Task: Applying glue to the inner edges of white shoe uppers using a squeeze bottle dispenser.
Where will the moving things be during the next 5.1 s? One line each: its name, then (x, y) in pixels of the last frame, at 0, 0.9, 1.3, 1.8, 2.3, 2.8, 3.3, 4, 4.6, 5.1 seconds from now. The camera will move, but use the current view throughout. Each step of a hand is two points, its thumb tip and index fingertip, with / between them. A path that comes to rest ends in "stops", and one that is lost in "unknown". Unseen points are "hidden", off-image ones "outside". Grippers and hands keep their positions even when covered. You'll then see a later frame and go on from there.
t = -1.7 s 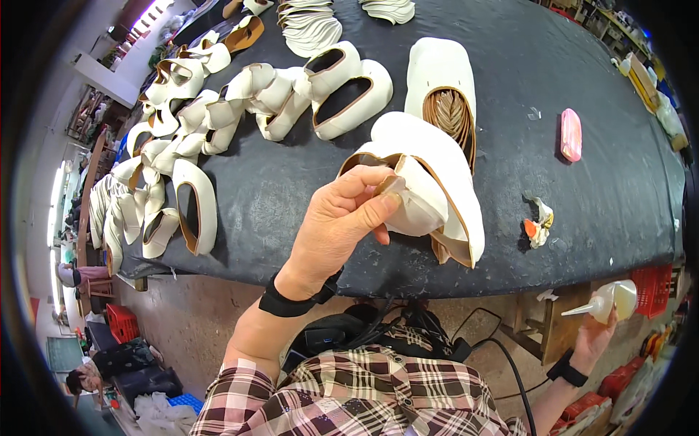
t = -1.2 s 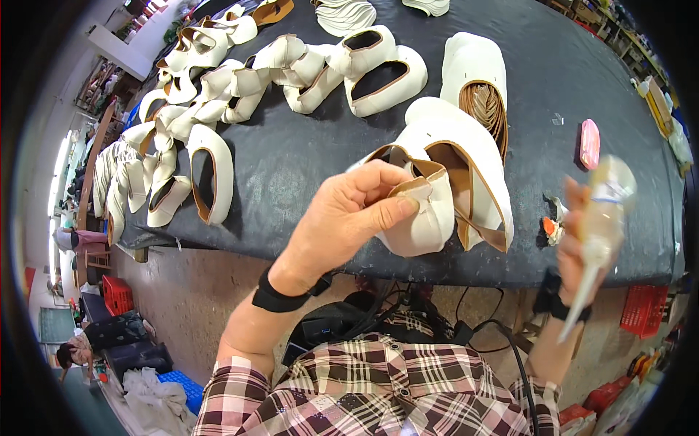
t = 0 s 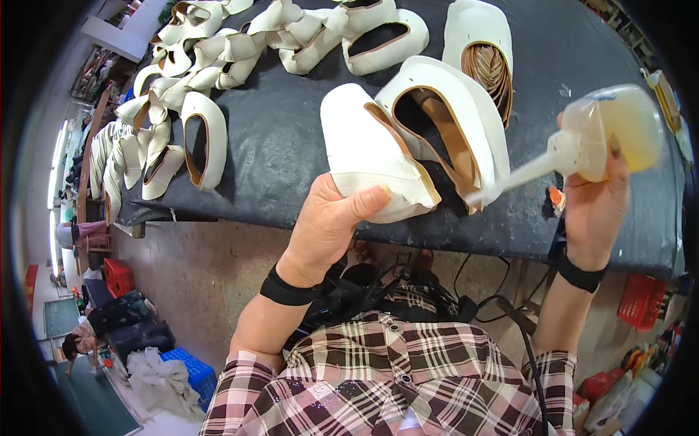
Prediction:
glue squeeze bottle: (606, 133) (579, 115) (579, 124) (579, 128) (572, 127) (580, 122) (571, 125) (545, 120) (508, 60) (499, 56)
white shoe upper: (371, 155) (394, 152) (390, 149) (392, 146) (395, 143) (399, 143) (404, 141) (382, 125) (262, 138) (290, 142)
left hand: (383, 188)/(396, 168) (412, 194)/(415, 168) (407, 191)/(410, 166) unknown
right hand: (609, 146)/(595, 118) (592, 133)/(581, 101) (590, 134)/(579, 109) (588, 140)/(578, 115) (584, 137)/(575, 110) (589, 135)/(575, 109) (578, 135)/(564, 113) (565, 130)/(544, 116) (538, 71)/(500, 55) (515, 72)/(490, 57)

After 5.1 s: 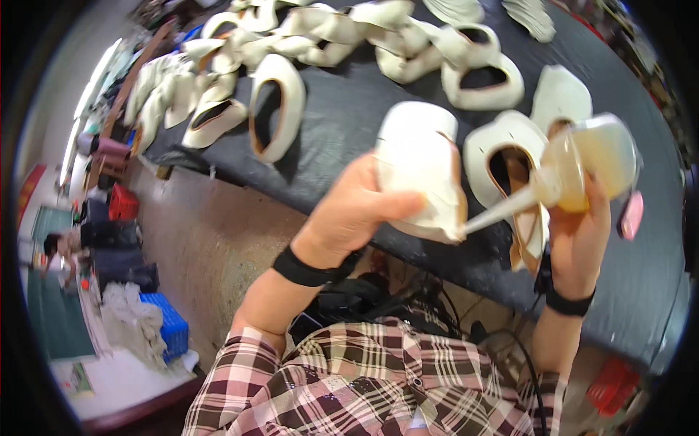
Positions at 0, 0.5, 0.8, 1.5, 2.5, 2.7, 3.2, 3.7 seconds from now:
glue squeeze bottle: (588, 161) (573, 187) (572, 183) (585, 218) (625, 270) (611, 275) (643, 222) (630, 197)
white shoe upper: (422, 169) (254, 195) (141, 128) (196, 123) stops
white shoe upper: (508, 180) (508, 180) (508, 180) (508, 180) (508, 180) (509, 189) (512, 198) (509, 198)
left hand: (429, 200)/(440, 158) (188, 241)/(241, 163) (105, 171)/(112, 139) (183, 143)/(191, 131) (492, 252)/(515, 244) (498, 247)/(511, 239) (522, 242)/(527, 219) (516, 240)/(523, 218)
right hand: (595, 180)/(580, 157) (590, 199)/(564, 181) (584, 192)/(559, 175) (597, 236)/(577, 207) (629, 282)/(624, 261) (618, 285)/(612, 265) (642, 232)/(634, 208) (633, 209)/(631, 184)

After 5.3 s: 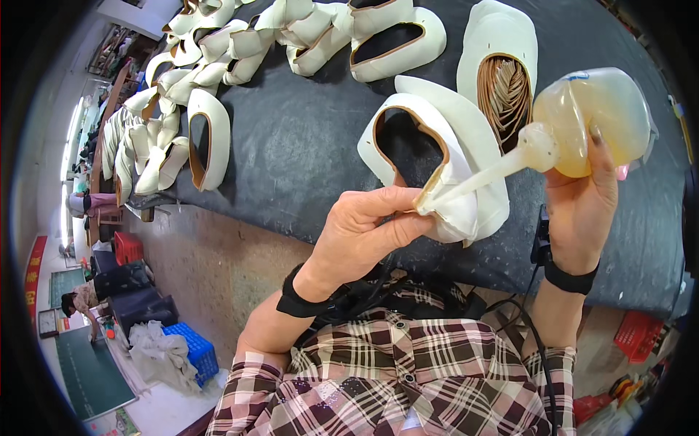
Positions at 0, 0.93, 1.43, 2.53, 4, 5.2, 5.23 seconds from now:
glue squeeze bottle: (590, 122) (537, 92) (571, 130) (586, 190) (513, 173) (424, 136) (427, 133)
white shoe upper: (424, 163) (241, 152) (122, 153) (152, 138) stops
white shoe upper: (481, 153) (481, 153) (481, 153) (481, 153) (350, 142) (343, 134) (351, 134)
left hand: (423, 225)/(432, 198) (133, 218)/(124, 167) (103, 157)/(105, 149) (140, 138)/(139, 130) (314, 185)/(307, 140) (329, 216)/(343, 187) (334, 229)/(347, 206)
right hand: (600, 140)/(587, 107) (562, 106)/(526, 86) (586, 141)/(561, 122) (602, 211)/(582, 181) (536, 178)/(488, 168) (451, 138)/(406, 135) (456, 138)/(411, 134)

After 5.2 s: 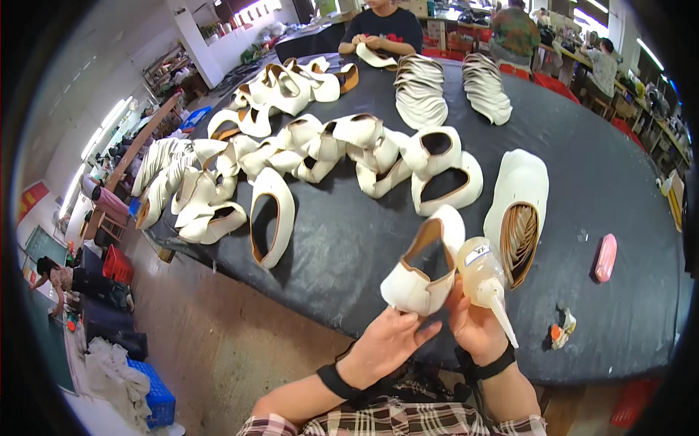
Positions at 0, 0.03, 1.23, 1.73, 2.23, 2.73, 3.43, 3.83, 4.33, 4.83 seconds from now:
glue squeeze bottle: (481, 270) (483, 269) (591, 251) (574, 239) (573, 244) (573, 245) (569, 243) (568, 234) (535, 245) (524, 256)
white shoe upper: (424, 262) (429, 262) (469, 283) (471, 279) (473, 277) (473, 275) (470, 272) (470, 261) (421, 287) (270, 186)
left hand: (412, 321)/(422, 301) (411, 331)/(420, 315) (457, 323)/(462, 310) (463, 317)/(464, 305) (465, 311)/(466, 301) (466, 311)/(470, 301) (465, 312)/(468, 301) (471, 304)/(474, 296) (389, 304)/(401, 271) (303, 211)/(305, 201)
right hand: (497, 273)/(469, 269) (501, 273)/(473, 269) (600, 266)/(589, 236) (577, 251)/(576, 228) (580, 254)/(577, 234) (575, 254)/(574, 231) (571, 253)/(568, 236) (568, 248)/(565, 227) (553, 250)/(526, 242) (537, 261)/(516, 254)

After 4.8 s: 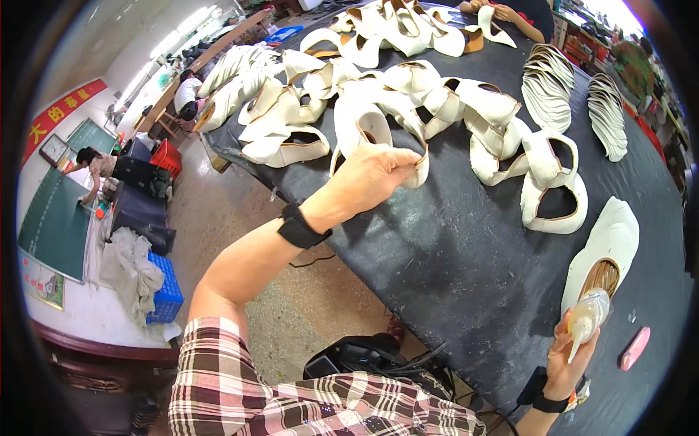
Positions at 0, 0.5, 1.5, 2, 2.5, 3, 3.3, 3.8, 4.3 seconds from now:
glue squeeze bottle: (589, 313) (590, 352) (597, 414) (603, 388) (597, 371) (594, 343) (578, 339) (600, 337) (632, 343)
white shoe upper: (374, 129) (388, 151) (404, 162) stops
white shoe upper: (602, 256) (602, 256) (602, 278) (598, 299) (573, 307) (507, 346) (522, 316) (517, 308) (535, 319)
white shoe upper: hidden hidden hidden (612, 267) (592, 271) stops
left hand: (411, 174)/(416, 163) (400, 186)/(416, 163) (546, 320)/(566, 317) (594, 304)/(607, 281) (584, 316)/(591, 300) (553, 365)/(572, 325) (499, 326)/(497, 300) (520, 348)/(525, 323) (539, 360)/(545, 338)
right hand: (596, 324)/(583, 307) (594, 368)/(589, 347) (596, 425)/(600, 410) (604, 398)/(604, 379) (601, 386)/(596, 363) (611, 353)/(581, 319) (586, 350)/(560, 331) (608, 348)/(596, 325) (631, 354)/(638, 334)

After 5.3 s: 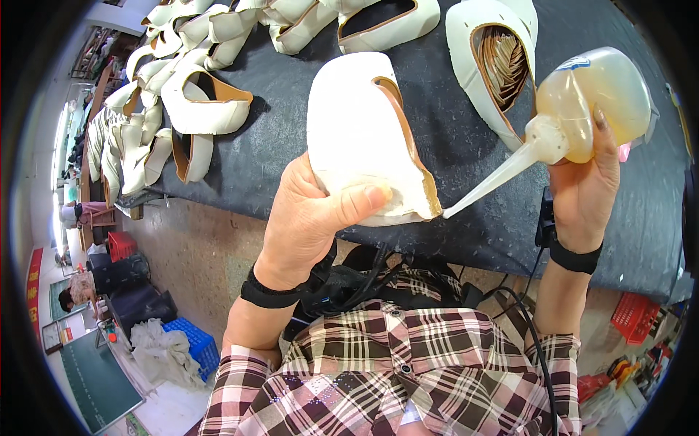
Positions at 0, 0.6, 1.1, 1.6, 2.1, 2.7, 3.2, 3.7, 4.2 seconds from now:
glue squeeze bottle: hidden (574, 100) (580, 100) (549, 86) (500, 95) (486, 95) (558, 129) (621, 224) (616, 209)
white shoe upper: (366, 140) (369, 130) (360, 124) (294, 104) (124, 178) (167, 119) (175, 129) (187, 101) (187, 101)
white shoe upper: (490, 65) (490, 65) (490, 65) (490, 65) (490, 65) (490, 65) (490, 65) (490, 65) (495, 87)
left hand: (385, 190)/(382, 151) (388, 184)/(390, 144) (384, 183)/(383, 142) (367, 174)/(372, 131) (186, 175)/(238, 118) (134, 148)/(144, 132) (157, 193)/(163, 185) (295, 190)/(297, 172) (492, 138)/(497, 123)

